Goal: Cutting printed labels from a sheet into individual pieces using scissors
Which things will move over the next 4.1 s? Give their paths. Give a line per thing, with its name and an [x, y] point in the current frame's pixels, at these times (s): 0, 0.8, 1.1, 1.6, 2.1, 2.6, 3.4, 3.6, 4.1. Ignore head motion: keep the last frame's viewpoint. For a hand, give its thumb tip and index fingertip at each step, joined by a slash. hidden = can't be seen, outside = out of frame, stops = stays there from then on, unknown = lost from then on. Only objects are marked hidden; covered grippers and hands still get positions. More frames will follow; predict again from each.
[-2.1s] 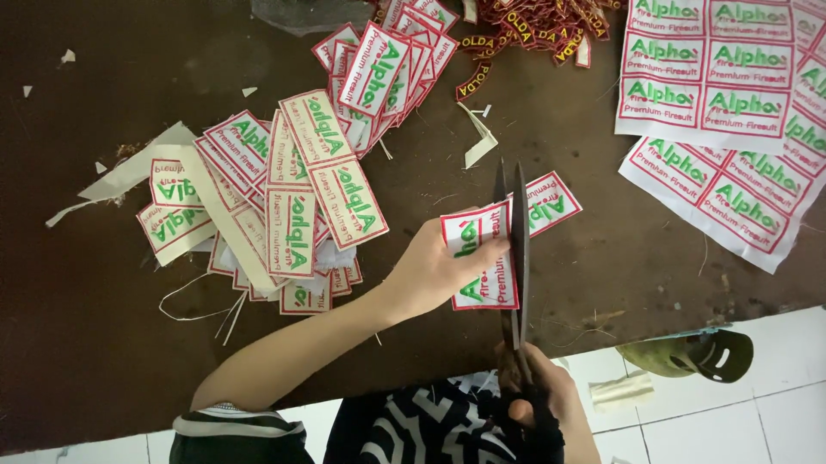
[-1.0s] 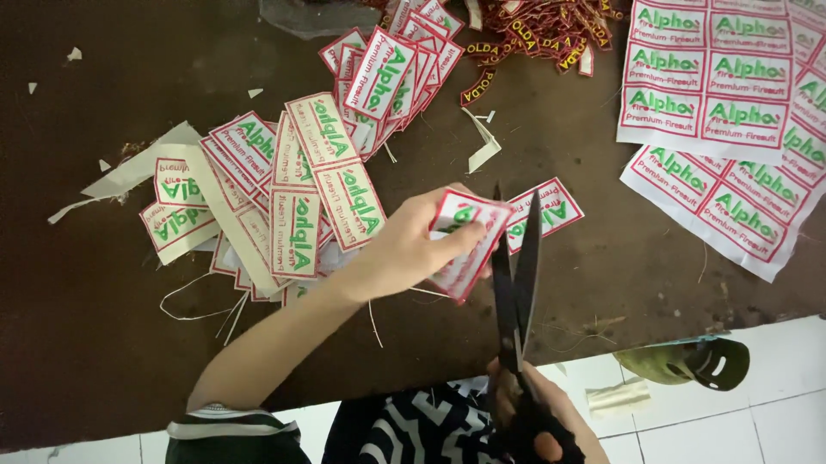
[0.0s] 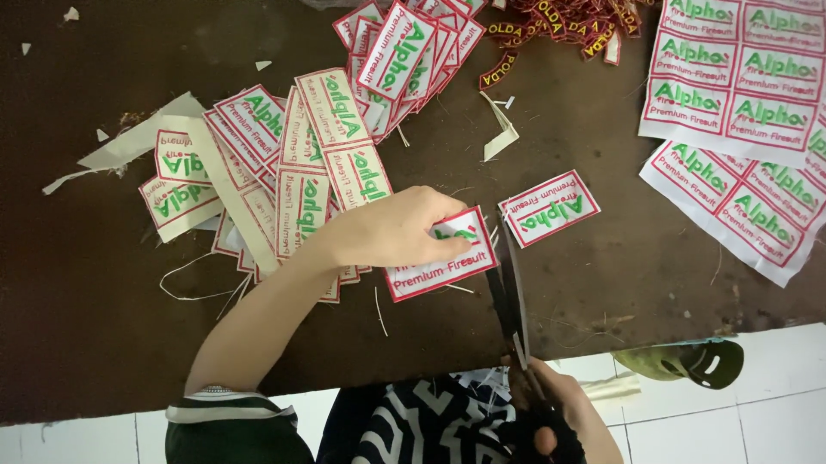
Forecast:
single Alpha label: [439, 254] [439, 258] [440, 257] [441, 258] [441, 256] [441, 256] [447, 256] [450, 257] [461, 255]
left hand: [463, 244]/[455, 241] [467, 250]/[453, 246] [469, 249]/[432, 244] [467, 249]/[431, 239] [469, 248]/[436, 242] [471, 247]/[432, 237] [479, 234]/[442, 236] [483, 236]/[448, 241] [493, 235]/[498, 246]
right hand: [550, 428]/[494, 371] [541, 421]/[495, 363] [535, 422]/[499, 367] [526, 419]/[498, 367] [522, 411]/[499, 374] [509, 403]/[502, 377] [505, 405]/[523, 357] [501, 406]/[532, 368] [520, 399]/[525, 397]

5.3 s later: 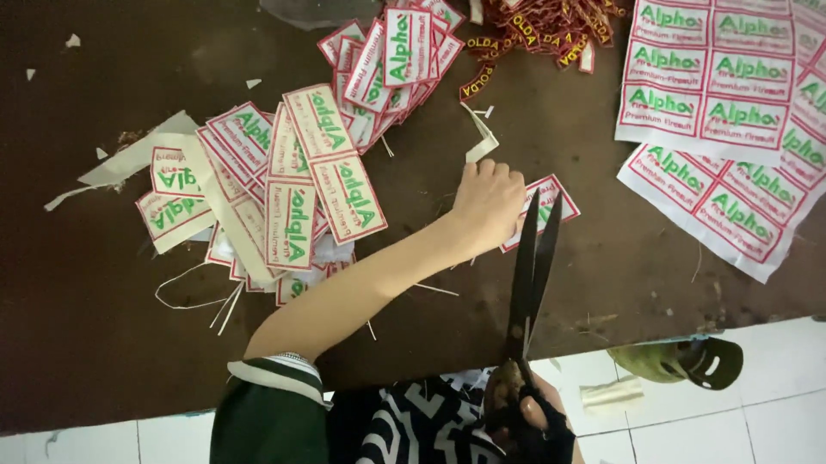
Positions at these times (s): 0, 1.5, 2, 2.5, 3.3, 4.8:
single Alpha label: [534, 213] [458, 233] [454, 227] [453, 228] [460, 241] [456, 243]
left hand: [518, 215]/[508, 193] [464, 204]/[474, 217] [501, 270]/[507, 249] [492, 234]/[466, 257] [496, 248]/[504, 250] [499, 255]/[489, 263]
right hand: [524, 394]/[500, 372] [514, 412]/[501, 395] [512, 406]/[506, 403] [528, 419]/[501, 393] [522, 414]/[498, 390] [502, 401]/[516, 408]

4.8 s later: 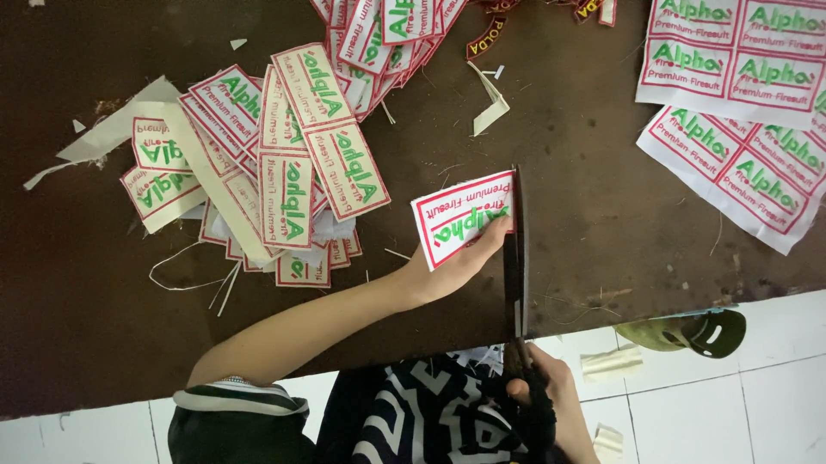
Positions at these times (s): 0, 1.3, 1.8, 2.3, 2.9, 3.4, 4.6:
single Alpha label: [465, 218] [449, 157] [478, 174] [481, 181] [477, 179] [474, 179] [478, 197]
left hand: [511, 230]/[500, 239] [484, 181]/[482, 191] [491, 207]/[467, 228] [490, 212]/[463, 232] [492, 211]/[468, 232] [491, 213]/[464, 234] [498, 215]/[478, 229]
right hand: [511, 379]/[524, 384] [543, 397]/[500, 371] [542, 393]/[519, 382] [538, 393]/[527, 383] [523, 388]/[523, 385] [509, 380]/[521, 385] [516, 385]/[523, 387]

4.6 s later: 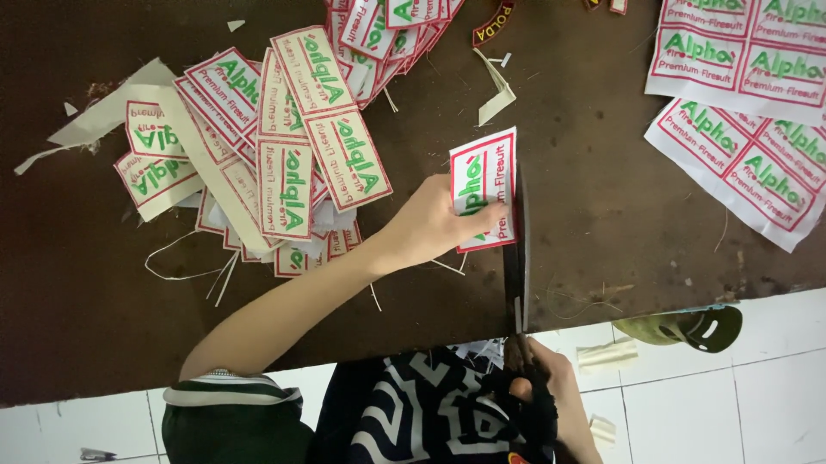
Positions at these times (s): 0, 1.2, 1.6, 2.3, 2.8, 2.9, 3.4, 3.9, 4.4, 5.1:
single Alpha label: [484, 189] [474, 180] [493, 210] [495, 220] [495, 220] [496, 223] [500, 245] [500, 246] [489, 206] [435, 229]
left hand: [503, 208]/[483, 222] [498, 181]/[475, 202] [512, 210]/[505, 224] [512, 221]/[494, 234] [510, 200]/[478, 228] [510, 204]/[471, 227] [517, 226]/[489, 245] [515, 228]/[485, 247] [486, 192]/[487, 191] [467, 202]/[426, 201]
right hand: [517, 380]/[523, 381] [538, 391]/[522, 378] [539, 389]/[518, 379] [524, 380]/[524, 379] [533, 388]/[518, 378] [532, 390]/[515, 377] [534, 388]/[509, 374] [520, 377]/[523, 379] [533, 379]/[524, 378] [543, 397]/[521, 379]

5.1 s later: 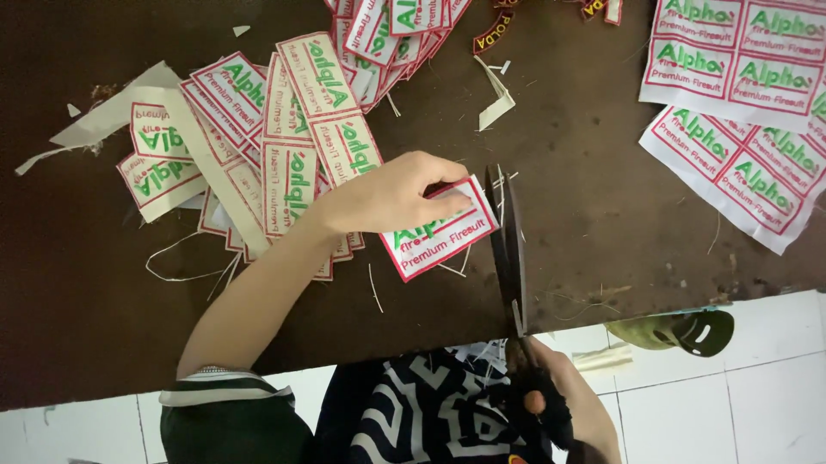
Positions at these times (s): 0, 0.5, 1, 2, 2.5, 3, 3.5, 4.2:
single Alpha label: [439, 228] [440, 220] [446, 223] [451, 231] [451, 231] [456, 236] stops
left hand: [469, 202]/[429, 201] [473, 198]/[437, 210] [482, 200]/[453, 214] [486, 202]/[450, 216] [484, 204]/[453, 215] [493, 203]/[462, 223] [491, 209]/[473, 233] [491, 207]/[459, 224]
right hand: [545, 394]/[522, 378] [540, 395]/[509, 376] [536, 395]/[521, 379] [518, 383]/[523, 382] [512, 380]/[526, 381] [529, 389]/[525, 377] [519, 385]/[520, 381] [510, 381]/[525, 382]

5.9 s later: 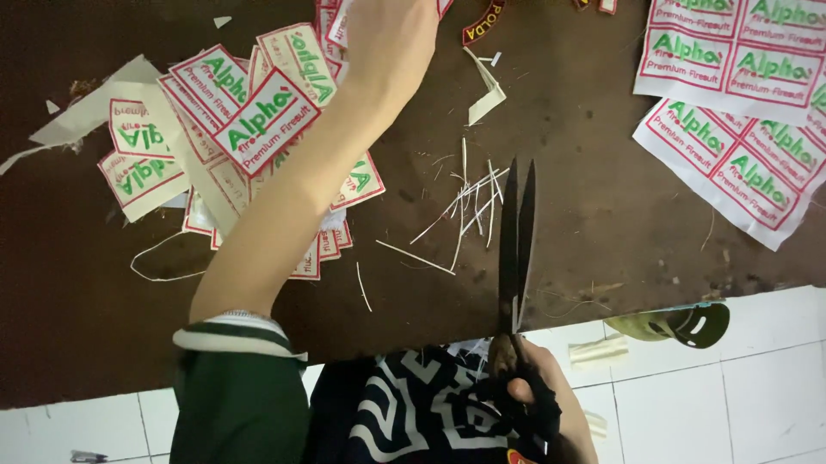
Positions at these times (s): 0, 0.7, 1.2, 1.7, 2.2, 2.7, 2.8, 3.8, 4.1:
single Alpha label: [267, 122] [267, 122] [255, 118] [243, 114] [320, 62] outside outside hidden hidden
strip of two Alpha labels: [320, 113] [320, 113] [320, 113] [320, 113] [320, 113] [312, 112] [281, 99] [502, 205] [488, 209]

